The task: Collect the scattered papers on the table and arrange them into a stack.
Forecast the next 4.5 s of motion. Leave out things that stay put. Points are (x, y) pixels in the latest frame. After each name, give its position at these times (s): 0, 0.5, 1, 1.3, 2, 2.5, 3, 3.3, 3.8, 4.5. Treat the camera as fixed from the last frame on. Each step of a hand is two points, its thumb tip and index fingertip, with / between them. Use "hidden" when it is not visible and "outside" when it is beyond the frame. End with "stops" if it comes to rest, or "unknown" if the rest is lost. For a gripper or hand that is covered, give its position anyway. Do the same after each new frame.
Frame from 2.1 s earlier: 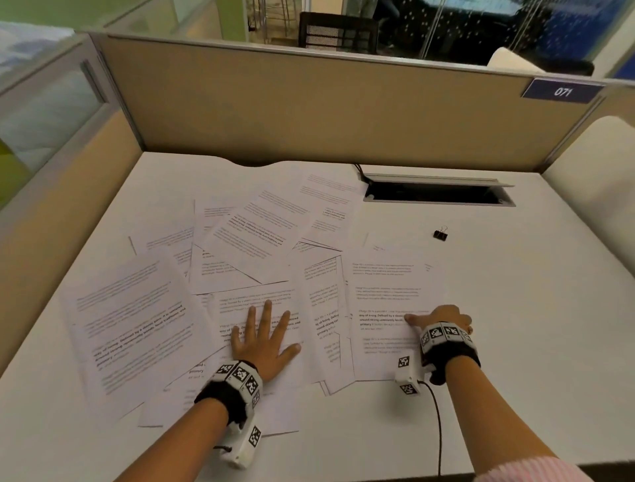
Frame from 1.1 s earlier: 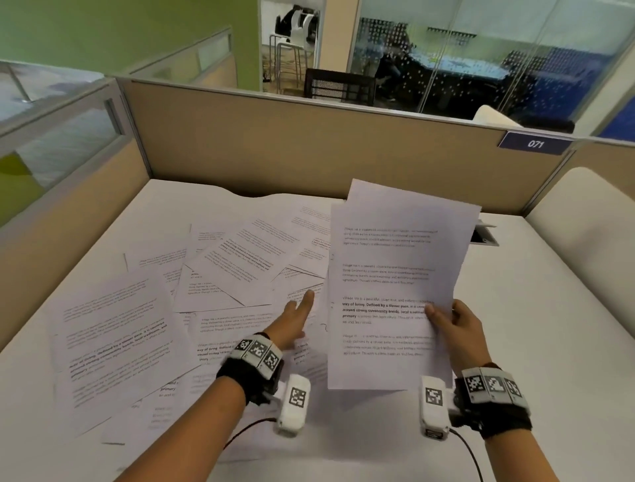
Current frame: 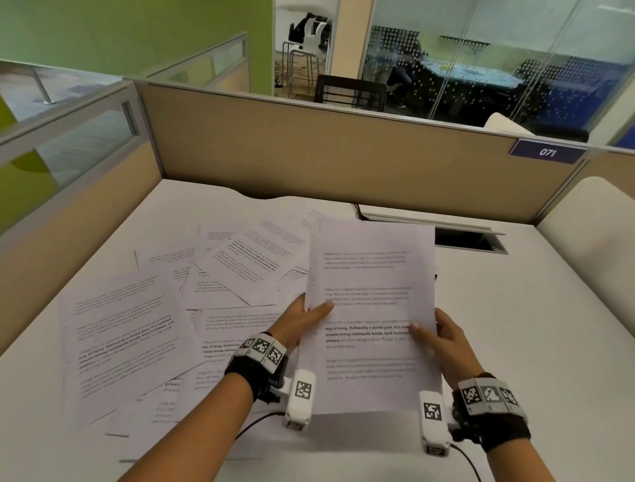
stack of printed papers: (369, 313) (302, 303) (258, 317) (255, 324) (262, 341) (315, 305) (322, 303) (316, 304) (294, 323) (307, 298)
printed paper sheet: (129, 340) (129, 340) (132, 332) (99, 275) (248, 331) hidden hidden hidden hidden hidden
few printed paper sheets: (254, 260) (254, 260) (254, 260) (254, 260) (254, 260) (254, 260) (250, 253) (223, 211) (270, 232) hidden
left hand: (334, 304)/(334, 300) (233, 295)/(233, 295) (100, 345)/(66, 336) (77, 267)/(79, 260) (216, 300)/(212, 292) (212, 243)/(192, 244) (213, 254)/(205, 252) (192, 208)/(188, 199) (232, 226)/(231, 218) (278, 264)/(271, 251)
right hand: (407, 324)/(408, 311) (337, 330)/(336, 315) (288, 337)/(292, 326) (285, 339)/(292, 329) (281, 328)/(290, 332) (342, 328)/(348, 322) (347, 320)/(354, 316) (344, 321)/(348, 312) (337, 292)/(330, 301) (330, 310)/(338, 301)

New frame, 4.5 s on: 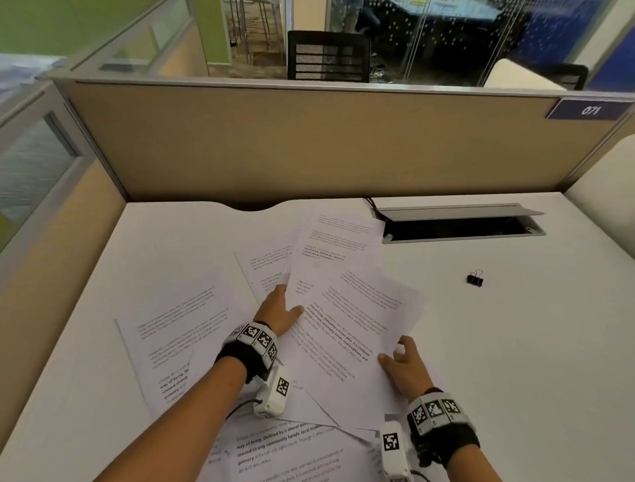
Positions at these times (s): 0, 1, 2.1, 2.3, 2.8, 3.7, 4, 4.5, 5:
stack of printed papers: (347, 343) (389, 324) (398, 324) (398, 325) (389, 328) (349, 340) (344, 334) (348, 328) (366, 329)
few printed paper sheets: (335, 248) (335, 248) (303, 261) (308, 256) (297, 203) hidden hidden hidden hidden
printed paper sheet: (179, 343) (179, 343) (179, 343) (179, 343) (179, 343) (179, 343) (179, 343) (190, 336) (161, 298)
left hand: (303, 306)/(289, 287) (304, 263)/(284, 258) (276, 293)/(273, 295) (277, 286)/(274, 284) (255, 222)/(255, 210) (297, 334)/(292, 315) (247, 341)/(234, 319) (162, 362)/(161, 364) (74, 315)/(81, 307)
right hand: (378, 356)/(385, 340) (421, 343)/(423, 328) (429, 345)/(431, 335) (429, 344)/(431, 336) (421, 341)/(427, 329) (376, 345)/(388, 333) (379, 356)/(391, 334) (378, 356)/(391, 334) (401, 358)/(410, 339)

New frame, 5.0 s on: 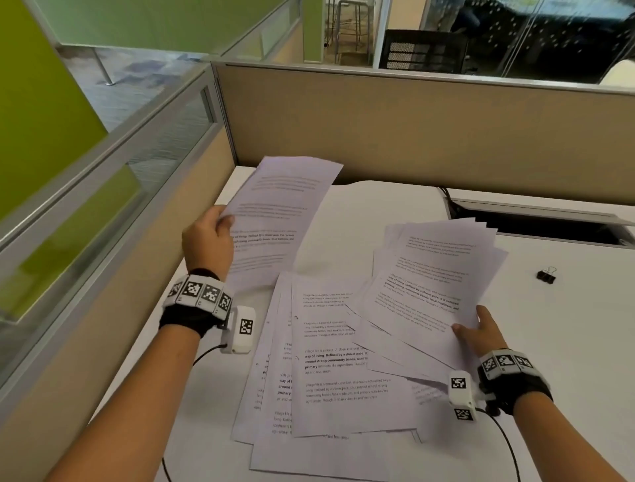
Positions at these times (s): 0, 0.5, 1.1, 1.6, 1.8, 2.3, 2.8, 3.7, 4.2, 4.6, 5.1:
stack of printed papers: (425, 296) (445, 317) (456, 325) (446, 325) (441, 322) (417, 314) (412, 332) (437, 291) (461, 331) (384, 322) (369, 317)
printed paper sheet: (276, 221) (254, 224) (324, 348) (328, 343) (321, 336) (298, 206) (365, 258) hidden hidden hidden hidden
few printed paper sheets: (337, 363) (337, 363) (321, 399) (325, 394) (316, 387) (288, 250) (372, 287) hidden hidden hidden hidden
printed paper sheet: (432, 403) (432, 403) (432, 403) (432, 403) (432, 403) (432, 403) (432, 403) (432, 403) (365, 292) (390, 195) hidden
left hand: (226, 216)/(228, 215) (196, 226)/(197, 227) (284, 333)/(272, 324) (298, 340)/(298, 323) (284, 332)/(278, 305) (257, 218)/(259, 203) (334, 257)/(336, 243) (333, 302)/(305, 283) (315, 256)/(317, 257) (311, 159)/(313, 158) (329, 260)/(320, 254)
right hand: (455, 326)/(466, 313) (476, 353)/(488, 339) (481, 362)/(494, 348) (471, 361)/(484, 347) (466, 359)/(480, 343) (444, 343)/(456, 327) (445, 298)/(433, 317) (478, 310)/(486, 292) (498, 355)/(507, 336) (420, 327)/(431, 321) (410, 307)/(420, 311)

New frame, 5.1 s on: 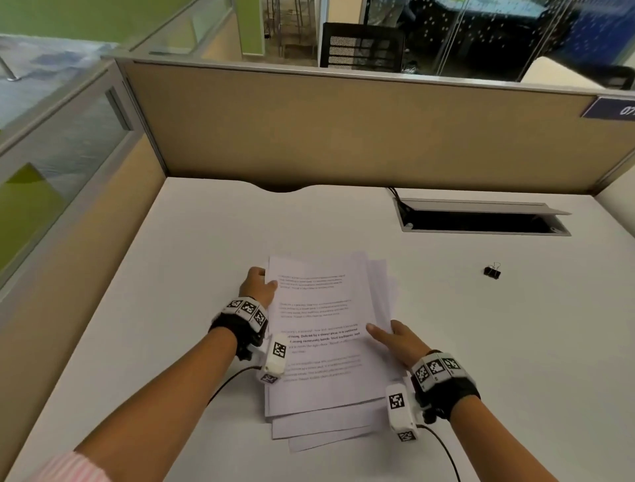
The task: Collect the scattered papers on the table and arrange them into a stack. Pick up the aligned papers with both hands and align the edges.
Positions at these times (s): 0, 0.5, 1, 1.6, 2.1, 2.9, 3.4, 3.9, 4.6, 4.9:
stack of printed papers: (325, 340) (318, 320) (322, 219) (310, 318) (310, 301) (310, 251) (323, 218) (315, 245) (318, 252) (318, 251)
left hand: (277, 282)/(267, 274) (279, 276)/(263, 270) (268, 206)/(251, 186) (261, 259)/(250, 237) (266, 278)/(261, 264) (268, 248)/(264, 242) (264, 232)/(260, 218) (282, 259)/(259, 242) (275, 215)/(248, 185) (280, 213)/(257, 181)
right hand: (366, 325)/(378, 324) (360, 324)/(363, 299) (365, 241)/(379, 219) (351, 273)/(355, 270) (352, 255)/(357, 246) (343, 260)/(343, 254) (347, 249)/(353, 242) (338, 266)/(346, 254) (354, 242)/(368, 222) (349, 242)/(376, 203)

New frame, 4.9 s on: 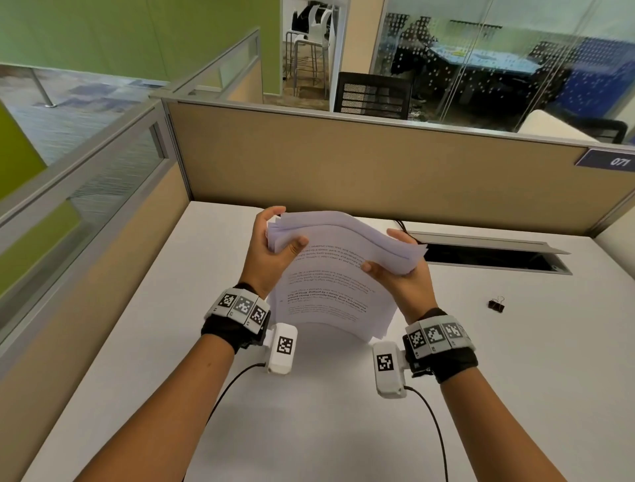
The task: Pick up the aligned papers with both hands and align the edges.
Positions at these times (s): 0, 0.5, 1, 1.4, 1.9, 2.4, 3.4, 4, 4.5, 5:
stack of printed papers: (337, 273) (339, 274) (341, 274) (339, 273) (344, 263) (341, 259) (335, 266) (338, 267) (338, 266) (334, 262)
left hand: (308, 238)/(286, 209) (295, 210)/(283, 202) (284, 206)/(283, 205) (309, 248)/(282, 219) (306, 252)/(303, 241) (307, 269)/(304, 259) (291, 209)/(294, 210) (286, 207)/(291, 213) (291, 209)/(286, 206) (301, 248)/(298, 246)
right hand: (365, 266)/(389, 233) (398, 235)/(390, 236) (403, 233)/(390, 236) (368, 267)/(379, 247) (366, 271)/(372, 258) (363, 285)/(366, 273) (391, 229)/(374, 245) (403, 224)/(377, 238) (405, 224)/(378, 233) (388, 270)/(369, 255)

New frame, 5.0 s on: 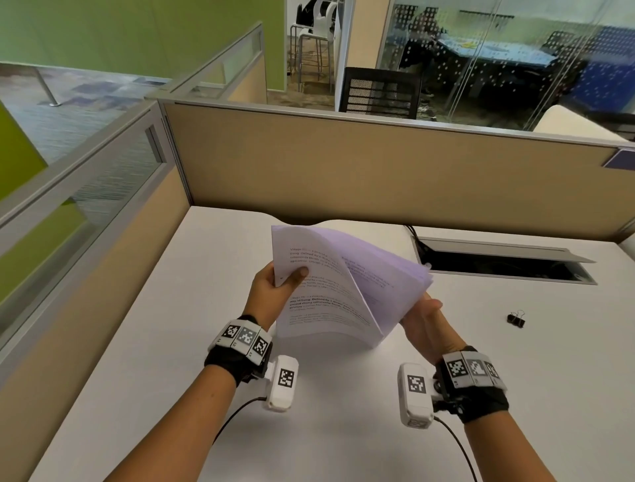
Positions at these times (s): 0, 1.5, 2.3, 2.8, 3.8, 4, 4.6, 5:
stack of printed papers: (342, 283) (342, 280) (352, 325) (330, 344) (327, 334) (325, 328) (328, 303) (332, 304)
left hand: (305, 266)/(303, 264) (307, 273)/(304, 263) (311, 294)/(297, 298) (271, 327)/(268, 314) (258, 277)/(252, 278) (269, 297)/(235, 270) (269, 292)/(267, 287) (277, 299)/(275, 294)
right hand: (405, 298)/(381, 274) (368, 294)/(373, 281) (405, 293)/(408, 286) (407, 321)/(405, 315) (402, 295)/(398, 301) (386, 315)/(398, 300) (378, 311)/(383, 299) (376, 314)/(382, 303)

